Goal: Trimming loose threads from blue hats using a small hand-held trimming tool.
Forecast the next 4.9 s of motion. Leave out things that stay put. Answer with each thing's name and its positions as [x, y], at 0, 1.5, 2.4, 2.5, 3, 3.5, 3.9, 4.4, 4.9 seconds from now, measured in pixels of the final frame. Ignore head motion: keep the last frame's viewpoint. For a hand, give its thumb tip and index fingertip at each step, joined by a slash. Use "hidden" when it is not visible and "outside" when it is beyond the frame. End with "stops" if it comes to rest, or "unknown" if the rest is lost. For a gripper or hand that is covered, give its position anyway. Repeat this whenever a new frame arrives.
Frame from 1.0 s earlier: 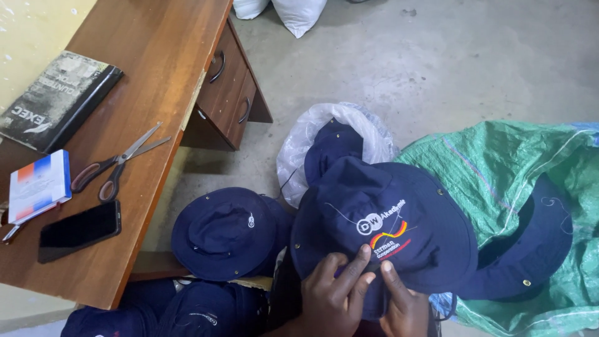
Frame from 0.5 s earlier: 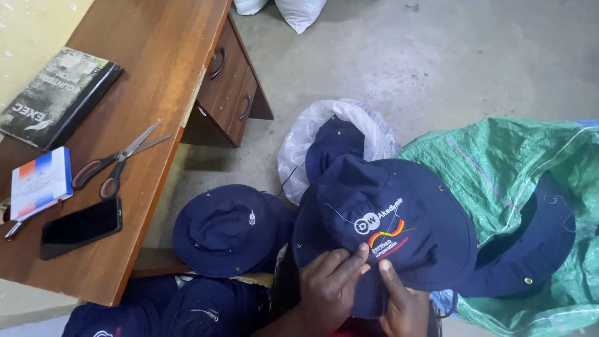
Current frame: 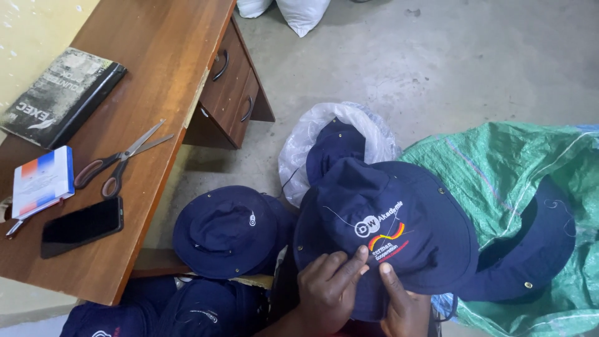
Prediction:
left hand: [365, 262]/[365, 249] [369, 272]/[367, 251] [366, 274]/[366, 252] [367, 273]/[367, 251] [364, 274]/[366, 253] [361, 275]/[364, 254] [355, 273]/[360, 255] [365, 274]/[363, 253] [362, 274]/[365, 255]

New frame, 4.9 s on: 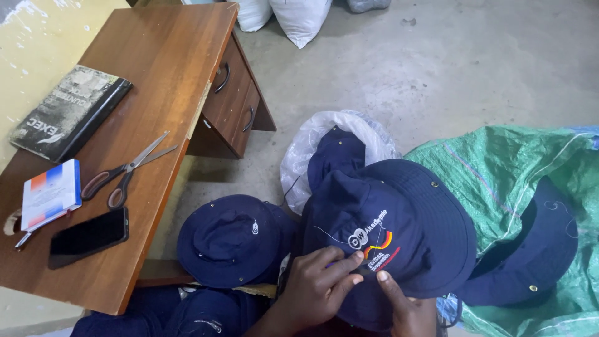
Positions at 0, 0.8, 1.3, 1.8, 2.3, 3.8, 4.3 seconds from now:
right hand: [380, 272]/[400, 245] [380, 272]/[400, 242] [376, 276]/[381, 250] [375, 276]/[386, 246] [377, 274]/[389, 241] [375, 273]/[397, 246] [375, 274]/[390, 249]

